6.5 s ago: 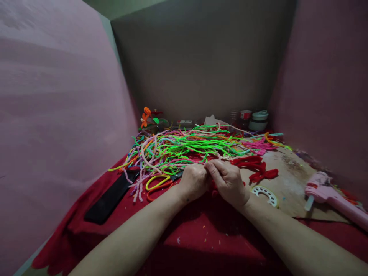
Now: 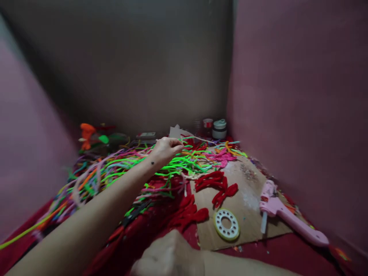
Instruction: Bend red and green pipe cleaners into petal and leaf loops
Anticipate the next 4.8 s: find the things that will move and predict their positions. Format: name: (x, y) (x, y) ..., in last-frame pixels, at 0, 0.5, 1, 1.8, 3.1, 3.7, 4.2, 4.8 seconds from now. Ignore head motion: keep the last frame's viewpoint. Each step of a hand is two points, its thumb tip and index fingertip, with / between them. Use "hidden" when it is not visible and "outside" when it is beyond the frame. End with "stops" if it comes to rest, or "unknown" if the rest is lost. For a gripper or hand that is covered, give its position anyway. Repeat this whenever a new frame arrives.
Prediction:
green pipe cleaner: hidden hidden hidden hidden (93, 166) (147, 177) (148, 179) (149, 181)
green pipe cleaner: hidden hidden hidden hidden (159, 148) (159, 148) (158, 149) (155, 127)
left hand: (182, 148)/(182, 150) (143, 164)/(150, 162) (137, 166)/(141, 158) (133, 166)/(136, 165) (94, 154)/(106, 161) (145, 168)/(146, 158) (149, 174)/(151, 165) (150, 172)/(151, 165)
right hand: outside outside (160, 156)/(157, 159) (159, 156)/(158, 159) (165, 153)/(164, 156) (162, 171)/(152, 168) (161, 155)/(158, 155) (163, 127)/(163, 128)

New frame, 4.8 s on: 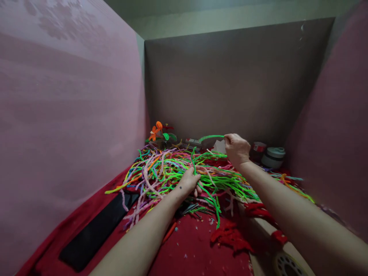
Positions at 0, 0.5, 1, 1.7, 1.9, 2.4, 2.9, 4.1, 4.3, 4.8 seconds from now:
green pipe cleaner: (199, 182) (208, 170) (233, 190) (240, 190) (242, 191) (237, 194) (240, 198) (238, 196) stops
green pipe cleaner: (224, 137) (242, 156) (233, 205) (238, 191) (249, 190) (251, 200) (250, 203) (250, 199) (246, 200) (246, 200)
left hand: (202, 174)/(202, 168) (209, 163)/(214, 160) (232, 186)/(232, 186) (231, 187)/(227, 184) (232, 185)/(228, 182) (241, 197)/(234, 193) (247, 205)/(239, 195) (238, 195)/(237, 193) (231, 194)/(235, 192) (229, 195)/(236, 191)
right hand: (226, 138)/(224, 138) (239, 135)/(234, 132) (231, 184)/(229, 181) (245, 193)/(244, 189) (246, 196)/(244, 189) (239, 194)/(238, 203) (240, 193)/(241, 199) (237, 200)/(237, 198) (238, 199)/(237, 199) (236, 201)/(234, 197)

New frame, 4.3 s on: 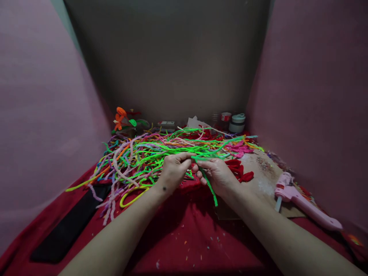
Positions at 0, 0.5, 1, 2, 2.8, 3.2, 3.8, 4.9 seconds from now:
green pipe cleaner: (197, 160) (196, 161) (192, 165) (183, 160) (193, 163) (191, 163) (198, 160) (187, 169)
green pipe cleaner: (194, 159) (194, 158) (189, 160) (182, 157) (200, 161) (202, 162) (207, 160) (188, 177)
left hand: (192, 160)/(197, 158) (191, 161)/(198, 157) (192, 153)/(186, 163) (185, 150)/(179, 161) (182, 163)/(181, 165) (164, 142)/(160, 147) (171, 140)/(166, 143) (167, 137)/(168, 137)
right hand: (197, 162)/(197, 162) (194, 164)/(195, 162) (191, 168)/(195, 176) (219, 223)/(201, 217) (196, 162)/(207, 169) (196, 166)/(199, 174) (202, 161)/(204, 163) (189, 175)/(194, 178)

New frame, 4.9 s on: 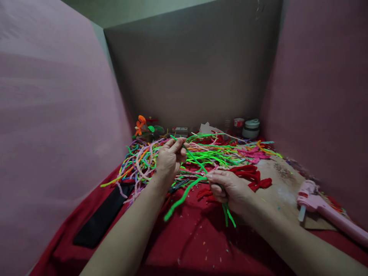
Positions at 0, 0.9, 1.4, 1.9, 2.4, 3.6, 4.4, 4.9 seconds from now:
green pipe cleaner: (204, 170) (204, 162) (199, 165) (207, 164) (210, 165) (211, 163) (202, 173) (205, 171)
green pipe cleaner: (206, 178) (207, 163) (199, 165) (207, 162) (209, 163) (211, 162) (202, 171) (205, 169)
left hand: (186, 141)/(186, 141) (206, 160)/(206, 167) (198, 149)/(194, 159) (205, 155)/(200, 161) (209, 167)/(208, 174) (211, 164)/(209, 166) (189, 147)/(182, 153) (185, 142)/(180, 148)
right hand: (207, 177)/(211, 180) (205, 169)/(208, 172) (202, 172)/(203, 176) (208, 168)/(209, 172) (212, 168)/(214, 165) (211, 168)/(214, 169) (204, 178)/(207, 183) (206, 174)/(210, 180)

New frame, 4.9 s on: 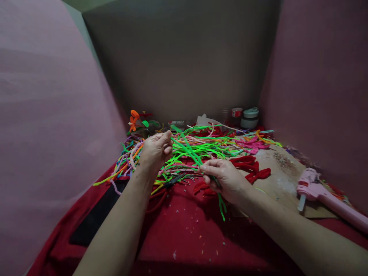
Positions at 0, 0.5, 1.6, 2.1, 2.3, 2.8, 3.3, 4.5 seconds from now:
green pipe cleaner: (200, 165) (203, 163) (193, 164) (202, 160) (205, 162) (208, 160) (206, 162) (206, 158)
green pipe cleaner: (200, 163) (202, 160) (192, 162) (201, 159) (203, 159) stops
left hand: (177, 135)/(173, 142) (203, 153)/(198, 162) (189, 144)/(183, 148) (203, 155)/(191, 160) (206, 156)/(195, 162) (209, 159)/(208, 160) (206, 162)/(209, 163) (204, 160)/(205, 154)
right hand: (200, 168)/(204, 174) (205, 165)/(206, 165) (195, 176)/(197, 182) (204, 160)/(201, 162) (204, 162)/(206, 164) (210, 162)/(211, 163) (209, 164)/(212, 165) (210, 160)/(213, 166)

